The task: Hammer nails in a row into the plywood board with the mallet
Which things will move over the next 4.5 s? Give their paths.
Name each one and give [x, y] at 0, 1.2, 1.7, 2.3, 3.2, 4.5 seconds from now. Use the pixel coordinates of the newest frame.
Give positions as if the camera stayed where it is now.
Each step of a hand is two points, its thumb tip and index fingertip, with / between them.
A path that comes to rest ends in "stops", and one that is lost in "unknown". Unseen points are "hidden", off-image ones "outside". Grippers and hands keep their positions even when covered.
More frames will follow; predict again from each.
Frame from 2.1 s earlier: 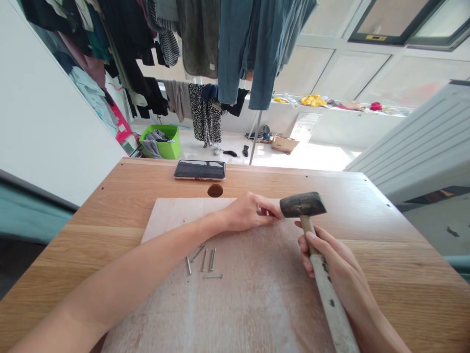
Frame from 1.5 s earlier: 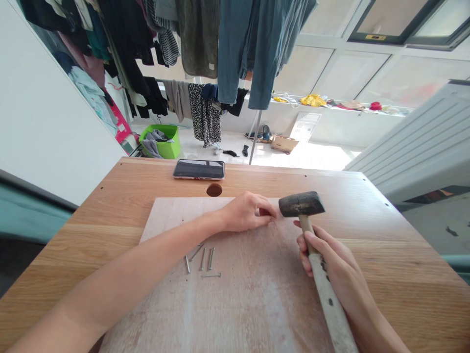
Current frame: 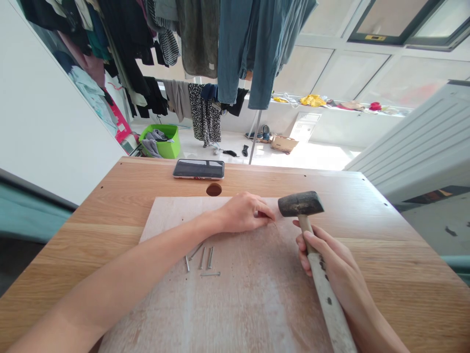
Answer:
rubber mallet with wooden handle: [314, 255] [321, 252] [324, 255] [322, 255] [322, 254] [319, 259]
steel nail: [273, 219] [271, 213] [268, 203] [271, 205] [277, 216] [278, 217]
left hand: [269, 221]/[276, 224] [271, 214]/[269, 215] [273, 205]/[265, 208] [272, 210]/[269, 210] [276, 219]/[278, 221] [279, 220]/[283, 221]
right hand: [302, 228]/[293, 225] [313, 226]/[302, 225] [316, 227]/[304, 225] [310, 230]/[308, 244] [314, 230]/[304, 226] [308, 237]/[290, 228]

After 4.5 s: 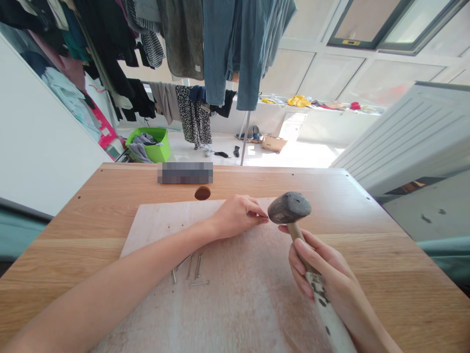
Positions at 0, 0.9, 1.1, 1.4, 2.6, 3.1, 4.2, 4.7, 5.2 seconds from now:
rubber mallet with wooden handle: [306, 259] [311, 260] [312, 258] [310, 259] [312, 259] [318, 266] [315, 267] [308, 262] [314, 268]

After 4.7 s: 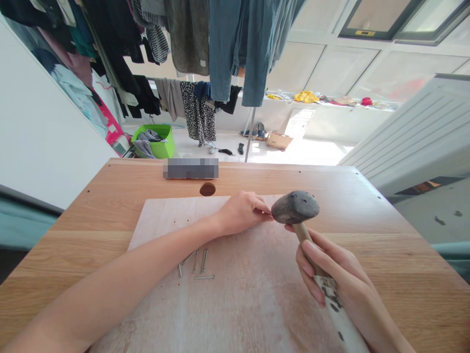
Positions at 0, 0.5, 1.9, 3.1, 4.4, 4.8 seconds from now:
steel nail: hidden hidden hidden [205, 259] [257, 215] [254, 217]
left hand: [272, 219]/[276, 221] [272, 219]/[274, 221] [256, 219]/[256, 215] [202, 275]/[198, 268] [253, 218]/[258, 219] [251, 219]/[256, 222]
right hand: [303, 238]/[287, 231] [309, 239]/[290, 228] [297, 231]/[288, 228] [296, 233]/[286, 228] [298, 231]/[286, 227] [308, 226]/[291, 219]

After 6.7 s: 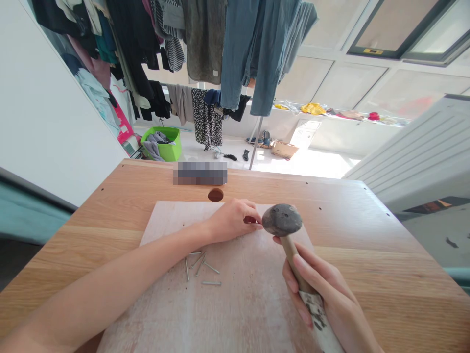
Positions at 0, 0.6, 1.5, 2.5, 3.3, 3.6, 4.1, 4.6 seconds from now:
rubber mallet with wooden handle: [301, 276] [300, 276] [306, 275] [302, 275] [300, 279] [300, 279] [298, 279] [298, 296]
right hand: [293, 250]/[274, 240] [292, 251]/[273, 242] [297, 250]/[277, 238] [294, 250]/[275, 239] [292, 253]/[272, 247] [293, 255]/[272, 245] [290, 255]/[272, 245] [281, 269]/[273, 279]

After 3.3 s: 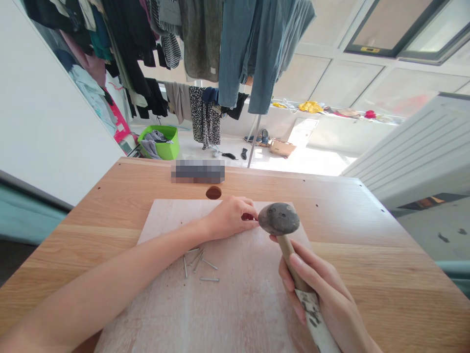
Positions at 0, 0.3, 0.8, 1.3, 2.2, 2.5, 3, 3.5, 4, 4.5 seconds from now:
rubber mallet with wooden handle: [297, 274] [297, 274] [295, 274] [295, 291] [287, 299] [285, 298] stops
steel nail: [209, 264] [209, 264] [209, 264] [209, 264] [209, 264] [209, 264] [217, 253] [242, 220] [239, 222] [246, 221]
left hand: [257, 223]/[260, 227] [257, 223]/[260, 228] [256, 223]/[260, 229] [255, 224]/[261, 228] [248, 228]/[249, 221] [207, 267]/[213, 256] [213, 253]/[215, 256] [240, 224]/[245, 223] [238, 227]/[241, 226] [244, 225]/[246, 223]
right hand: [290, 249]/[270, 243] [290, 251]/[270, 242] [288, 251]/[270, 241] [279, 264]/[271, 274] [257, 281]/[272, 303] [257, 281]/[274, 303] [257, 281]/[272, 303] [255, 282]/[275, 305] [256, 282]/[275, 305] [263, 271]/[267, 292]

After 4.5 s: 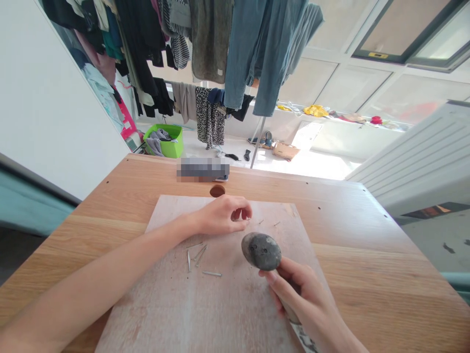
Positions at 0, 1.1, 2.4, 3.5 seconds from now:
rubber mallet with wooden handle: [284, 291] [283, 270] [278, 271] [279, 273]
right hand: [264, 267]/[267, 288] [276, 239]/[260, 235] [268, 241]/[253, 239] [270, 240]/[253, 239]

